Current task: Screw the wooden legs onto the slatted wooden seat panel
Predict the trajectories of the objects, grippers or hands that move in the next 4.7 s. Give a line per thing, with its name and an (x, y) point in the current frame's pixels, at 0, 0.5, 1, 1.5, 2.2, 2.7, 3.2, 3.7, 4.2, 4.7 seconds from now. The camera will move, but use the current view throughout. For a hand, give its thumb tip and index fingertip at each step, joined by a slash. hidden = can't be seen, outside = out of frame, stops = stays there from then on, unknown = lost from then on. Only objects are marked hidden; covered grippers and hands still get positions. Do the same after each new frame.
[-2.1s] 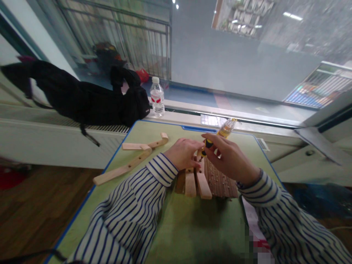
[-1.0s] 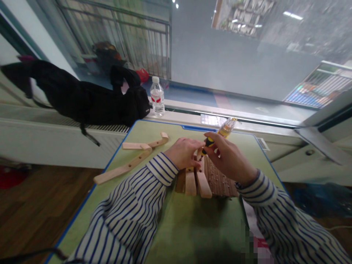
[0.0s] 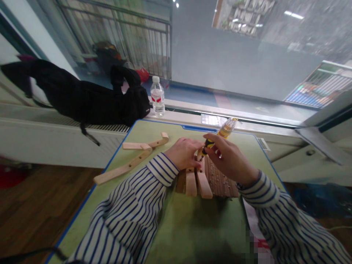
left hand: (201, 167)/(202, 151) (201, 167)/(201, 152) (200, 166)/(203, 150) (201, 167)/(203, 151) (208, 156)/(206, 145) (210, 153)/(206, 149) (210, 154)/(207, 150) (211, 153)/(209, 149) (211, 153)/(206, 149) (210, 152)/(208, 151)

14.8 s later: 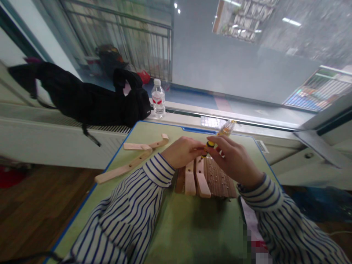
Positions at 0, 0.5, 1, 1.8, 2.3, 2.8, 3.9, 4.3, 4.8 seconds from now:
left hand: (207, 153)/(210, 152) (207, 153)/(207, 150) (205, 154)/(207, 153) (204, 156)/(206, 153) (206, 156)/(208, 154) (206, 155)/(209, 153) (198, 154)/(210, 153) (200, 152)/(208, 147) (203, 146)/(206, 143)
right hand: (209, 151)/(207, 141) (208, 150)/(206, 141) (211, 152)/(203, 142) (209, 153)/(204, 140) (211, 150)/(205, 143) (211, 149)/(208, 142) (212, 149)/(209, 142) (212, 149)/(208, 142) (212, 143)/(209, 138)

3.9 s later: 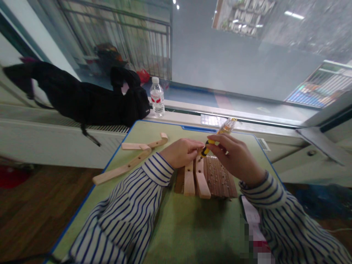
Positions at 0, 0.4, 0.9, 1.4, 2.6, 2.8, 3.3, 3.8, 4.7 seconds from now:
yellow and black screwdriver: (207, 148) (207, 147) (207, 140) (205, 137) (206, 141) stops
left hand: (197, 152)/(209, 152) (199, 150)/(207, 145) (202, 145)/(205, 141) (201, 145)/(205, 141) (207, 149)/(207, 145) (209, 151)/(208, 148) (207, 151)/(209, 150) (207, 151)/(207, 148) (206, 150)/(206, 149)
right hand: (211, 147)/(208, 140) (211, 147)/(207, 140) (211, 141)/(208, 136) (208, 140)/(205, 136) (208, 144)/(204, 137) (210, 145)/(203, 139) (208, 144)/(205, 140) (209, 145)/(203, 137) (206, 146)/(201, 137)

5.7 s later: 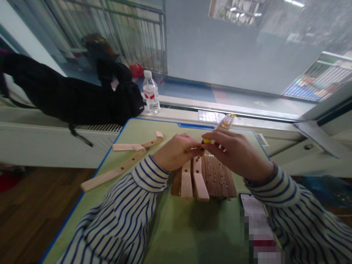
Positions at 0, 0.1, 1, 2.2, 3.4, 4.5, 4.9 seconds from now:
right hand: (207, 146)/(202, 140) (207, 146)/(202, 140) (210, 149)/(202, 142) (208, 149)/(201, 140) (213, 149)/(204, 133) (212, 149)/(206, 148) (211, 144)/(205, 142)

